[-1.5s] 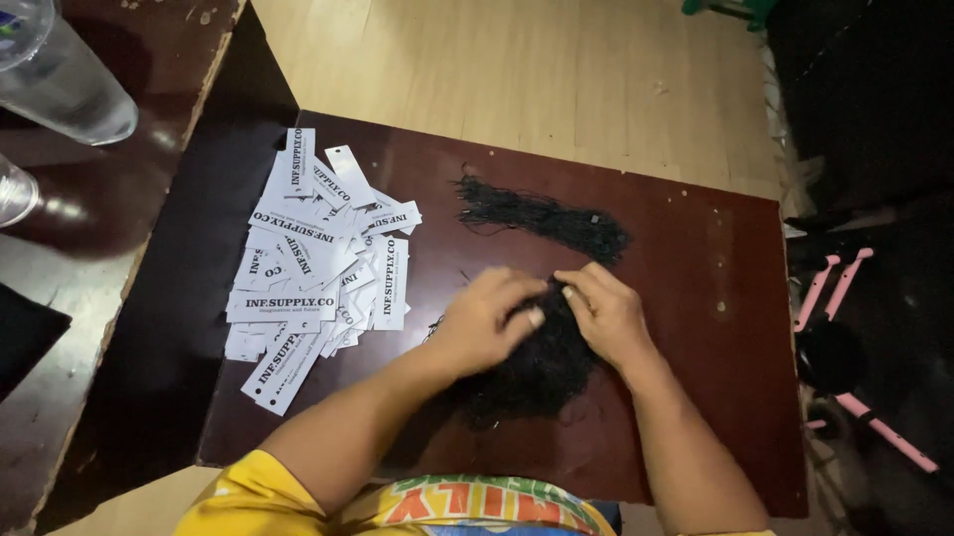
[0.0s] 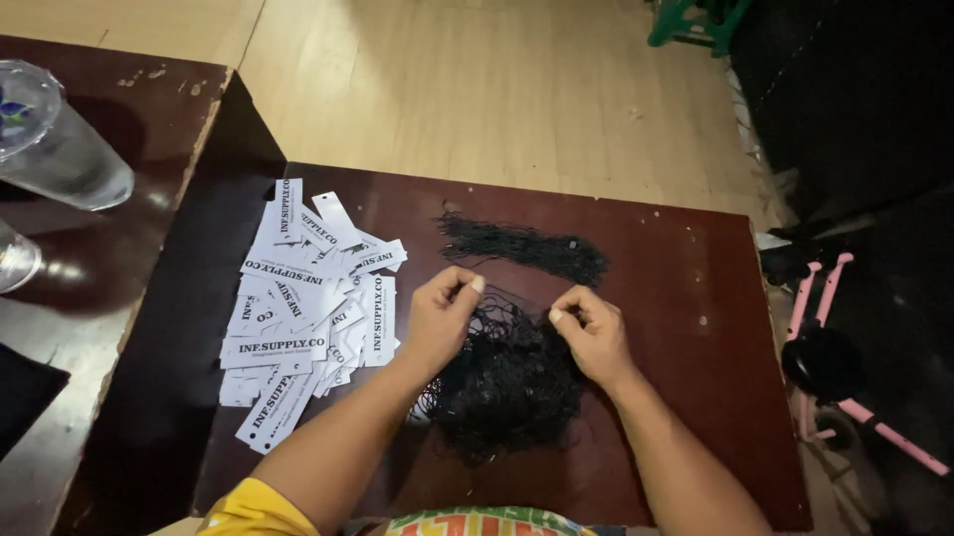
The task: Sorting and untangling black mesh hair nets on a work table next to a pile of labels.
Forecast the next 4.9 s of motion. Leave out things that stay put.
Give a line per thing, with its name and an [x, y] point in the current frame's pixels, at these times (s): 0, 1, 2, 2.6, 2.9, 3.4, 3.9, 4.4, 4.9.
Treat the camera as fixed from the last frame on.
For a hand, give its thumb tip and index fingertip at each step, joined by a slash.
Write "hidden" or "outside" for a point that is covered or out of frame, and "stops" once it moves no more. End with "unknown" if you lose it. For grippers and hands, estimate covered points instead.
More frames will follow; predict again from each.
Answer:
thin black string: [516, 299] hidden [521, 280] [523, 278] [520, 288] [518, 274] [518, 274] [518, 273] hidden
left hand: [479, 285]/[484, 291] [505, 308]/[505, 310] [475, 273]/[474, 270] [451, 268]/[454, 265] [467, 292]/[471, 285] [458, 286]/[462, 269] [490, 305]/[499, 284] [491, 299]/[497, 278] [516, 338]/[512, 334]
right hand: [556, 311]/[554, 309] [572, 323]/[573, 310] [582, 299]/[569, 293] [595, 291]/[590, 277] [588, 310]/[575, 299] [580, 306]/[574, 292] [570, 309]/[550, 291] [560, 308]/[547, 292] [545, 321]/[542, 324]

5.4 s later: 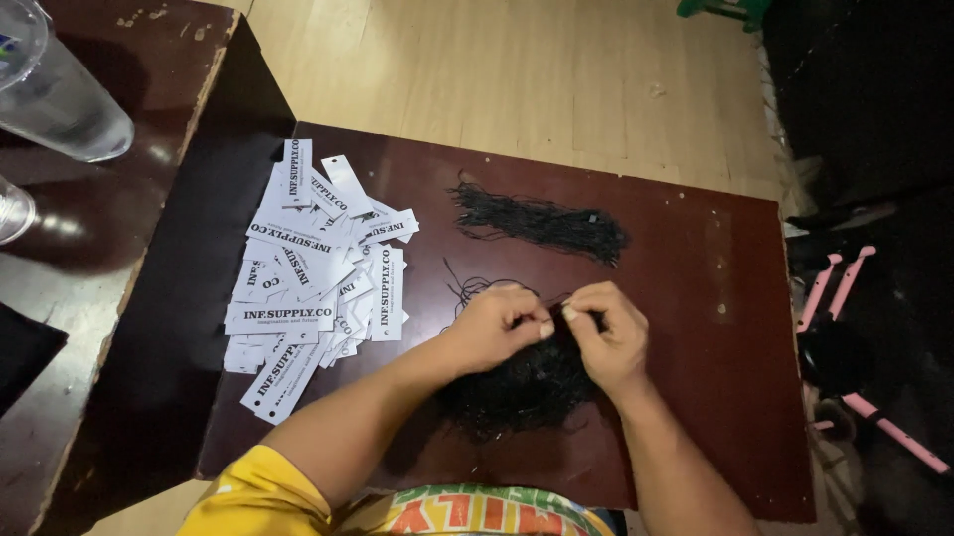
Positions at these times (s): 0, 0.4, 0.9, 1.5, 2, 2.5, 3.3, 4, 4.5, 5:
thin black string: [556, 305] [568, 291] [536, 268] [532, 261] [540, 254] [543, 253] hidden hidden hidden hidden
thin black string: hidden hidden hidden hidden hidden hidden [550, 301] [551, 257] [538, 270] [537, 271]
left hand: [553, 330]/[546, 327] [524, 290]/[526, 294] [482, 261]/[471, 259] [472, 266]/[471, 267] [478, 271]/[488, 249] [493, 277]/[514, 258] [539, 305]/[550, 269] [486, 253]/[483, 253] [475, 256]/[469, 257] [460, 250]/[466, 248]
right hand: [568, 305]/[570, 308] [625, 279]/[614, 268] [596, 280]/[600, 269] [593, 288]/[590, 281] [598, 286]/[598, 272] [587, 286]/[585, 270] [563, 299]/[562, 303] [628, 275]/[629, 276] [603, 283]/[607, 281] [612, 283]/[610, 278]

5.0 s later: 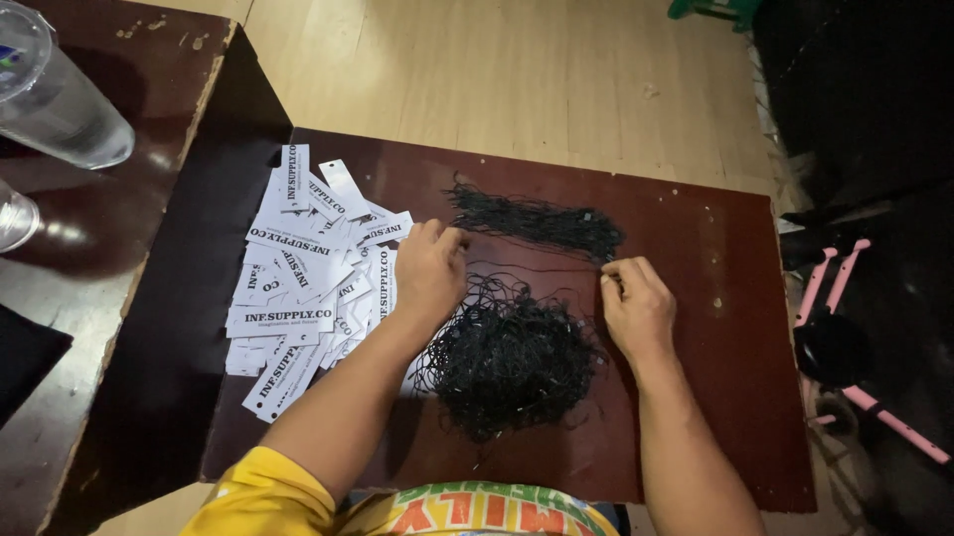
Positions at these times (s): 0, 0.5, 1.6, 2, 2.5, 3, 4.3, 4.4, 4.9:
thin black string: hidden hidden hidden hidden hidden hidden [565, 298] [572, 292] [538, 267]
left hand: [456, 249]/[463, 247] [459, 254]/[459, 255] [473, 284]/[489, 265] [458, 273]/[468, 246] [470, 268]/[470, 227] [495, 285]/[498, 255] [549, 321]/[553, 311] [539, 312]/[543, 312] [478, 253]/[465, 252]
right hand: [608, 278]/[605, 274] [630, 278]/[618, 273] [627, 300]/[616, 291] [617, 298]/[605, 285] [602, 293]/[603, 271] [592, 285]/[598, 266] [588, 287]/[584, 297] [616, 273]/[615, 282] [606, 275]/[608, 275]

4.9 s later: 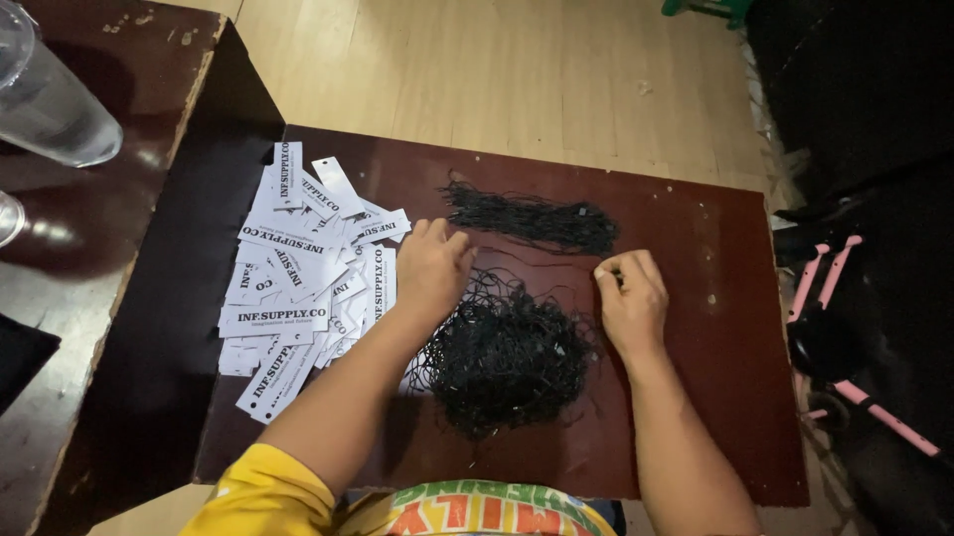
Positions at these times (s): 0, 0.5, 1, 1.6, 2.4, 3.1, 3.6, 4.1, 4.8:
thin black string: hidden hidden hidden hidden hidden [545, 305] [551, 311] [548, 260] [533, 264]
left hand: [474, 251]/[460, 250] [458, 259]/[459, 252] [464, 265]/[464, 243] [472, 259]/[471, 225] [482, 269]/[496, 252] [538, 316]/[545, 280] [552, 337]/[549, 334] [480, 256]/[473, 257] [454, 249]/[456, 246]
right hand: [602, 272]/[603, 273] [622, 275]/[610, 268] [611, 283]/[602, 273] [604, 279]/[600, 264] [578, 320]/[584, 318] [557, 307]/[554, 299] [557, 308]/[555, 302] [624, 264]/[623, 261] [617, 276]/[605, 266]

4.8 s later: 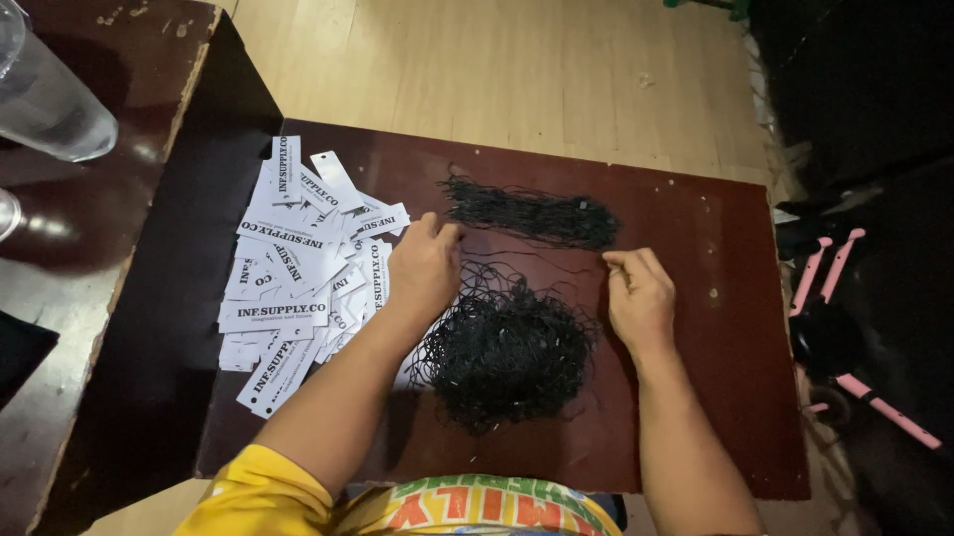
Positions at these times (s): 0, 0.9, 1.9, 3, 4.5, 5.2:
thin black string: hidden hidden hidden [564, 286] [531, 256] [530, 242]
left hand: [454, 244]/[456, 241] [448, 261]/[458, 240] [499, 282]/[516, 261] [527, 296]/[530, 300] [460, 261]/[461, 253] [457, 257]/[465, 233]
right hand: [618, 270]/[606, 260] [611, 285]/[598, 270] [571, 307]/[566, 299] [606, 271]/[607, 265] [611, 279]/[596, 271] [602, 281]/[597, 264]

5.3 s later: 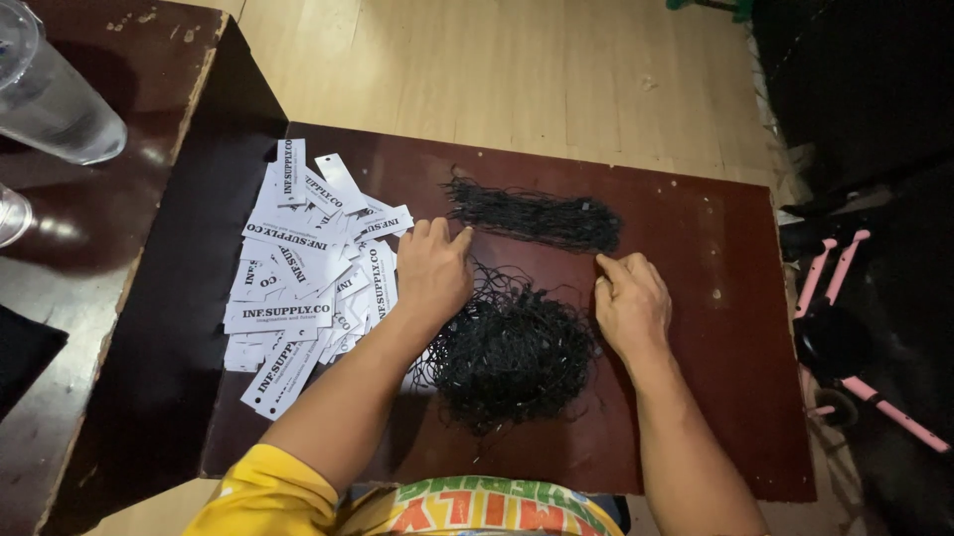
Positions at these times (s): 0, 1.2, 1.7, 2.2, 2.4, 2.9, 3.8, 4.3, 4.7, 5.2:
thin black string: hidden hidden hidden hidden [538, 294] [559, 304] [535, 257] [538, 252] [537, 255] [535, 241]
left hand: [459, 257]/[468, 234] [460, 258]/[467, 232] [461, 256]/[467, 232] [513, 290]/[511, 286] [520, 292]/[510, 288] [547, 328]/[558, 280] [465, 242]/[458, 251] [458, 251]/[463, 239] [463, 261]/[470, 240] [457, 256]/[464, 227]
right hand: [604, 282]/[600, 265] [603, 274]/[601, 256] [599, 278]/[597, 263] [556, 292]/[545, 281] [546, 297]/[544, 293] [572, 294]/[562, 291] [604, 274]/[603, 268] [621, 271]/[612, 263] [614, 281]/[601, 273] [608, 277]/[602, 263]

